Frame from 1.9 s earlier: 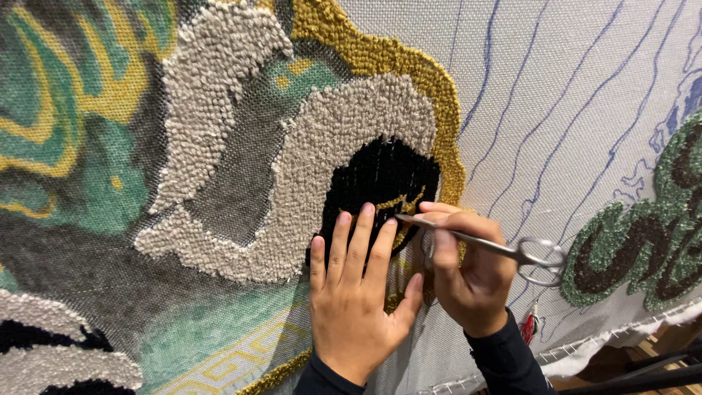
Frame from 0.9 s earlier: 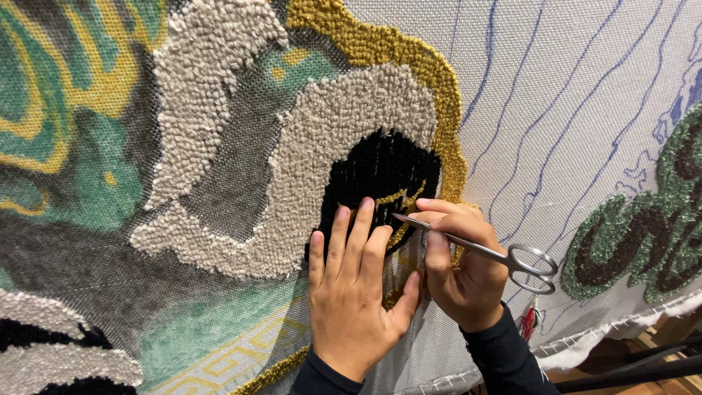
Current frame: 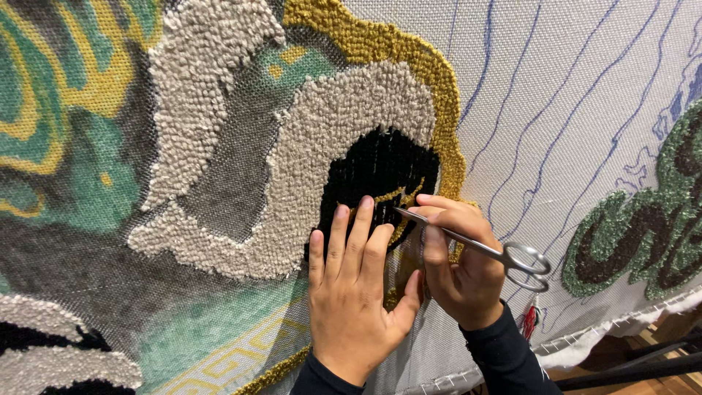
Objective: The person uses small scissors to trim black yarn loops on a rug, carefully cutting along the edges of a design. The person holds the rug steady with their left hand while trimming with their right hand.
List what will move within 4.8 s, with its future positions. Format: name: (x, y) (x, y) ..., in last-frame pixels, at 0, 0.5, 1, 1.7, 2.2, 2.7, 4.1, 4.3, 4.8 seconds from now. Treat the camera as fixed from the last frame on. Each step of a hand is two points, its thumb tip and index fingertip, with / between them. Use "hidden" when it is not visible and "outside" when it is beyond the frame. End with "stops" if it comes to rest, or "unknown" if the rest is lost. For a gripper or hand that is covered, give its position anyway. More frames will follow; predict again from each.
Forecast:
small silver scissors: (483, 248) (487, 255) (467, 252) (472, 255) (534, 241) (504, 254) (469, 255) (473, 253) (484, 249)
left hand: (413, 275)/(385, 224) (412, 276)/(382, 218) (413, 281)/(387, 219) (408, 282)/(383, 219) (399, 271)/(369, 231) (405, 274)/(375, 212) (406, 280)/(393, 220) stops
right hand: (429, 227)/(435, 215) (434, 230)/(439, 220) (418, 226)/(422, 217) (419, 227)/(421, 218) (482, 227)/(483, 215) (456, 236)/(458, 228) (422, 227)/(425, 220) (421, 226)/(425, 218) (432, 227)/(436, 218)

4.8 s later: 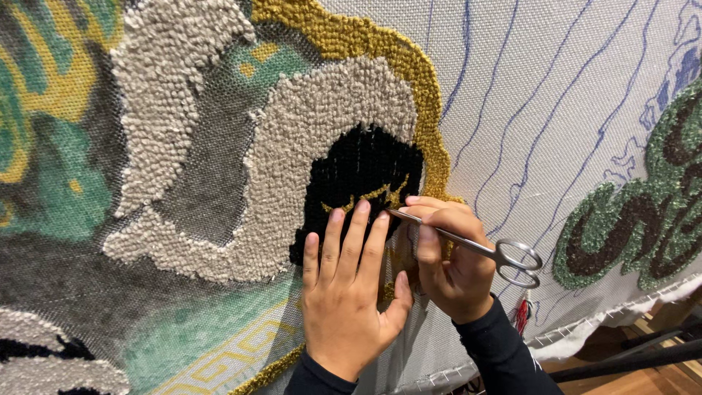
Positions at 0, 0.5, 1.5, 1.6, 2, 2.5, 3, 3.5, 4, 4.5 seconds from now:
small silver scissors: (477, 247) (463, 246) (480, 245) (478, 245) (480, 251) (449, 252) (476, 252) (485, 257) (470, 256) (463, 251)
left hand: (400, 276)/(382, 217) (400, 274)/(376, 213) (398, 273)/(369, 209) (400, 273)/(369, 208) (399, 275)/(370, 210) (409, 278)/(370, 209) (401, 277)/(371, 211) (400, 276)/(372, 210) (401, 277)/(374, 207) (402, 278)/(379, 210)
right hand: (424, 225)/(428, 216) (413, 224)/(416, 216) (428, 225)/(433, 218) (426, 224)/(429, 215) (428, 224)/(431, 214) (406, 225)/(408, 216) (424, 225)/(431, 217) (432, 229)/(439, 220) (417, 230)/(424, 220) (415, 223)/(422, 214)

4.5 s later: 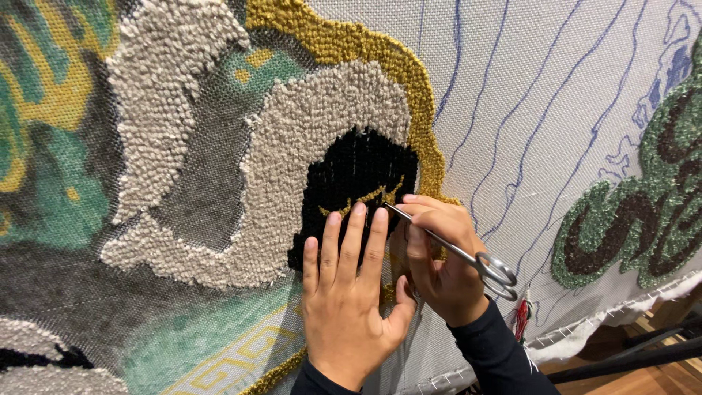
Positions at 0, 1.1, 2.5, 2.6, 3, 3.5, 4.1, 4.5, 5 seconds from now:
small silver scissors: (462, 253) (545, 240) (480, 267) (477, 268) (447, 261) (462, 264) (477, 266) (449, 262) (459, 264)
left hand: (401, 281)/(377, 214) (405, 277)/(378, 199) (367, 309)/(332, 239) (369, 311)/(337, 239) (386, 310)/(366, 235) (390, 305)/(371, 234) stops
right hand: (413, 226)/(420, 217) (486, 223)/(488, 209) (429, 246)/(430, 239) (423, 247)/(427, 240) (401, 241)/(400, 228) (412, 240)/(416, 231) (425, 242)/(431, 232) (404, 242)/(404, 230) (408, 241)/(411, 229)

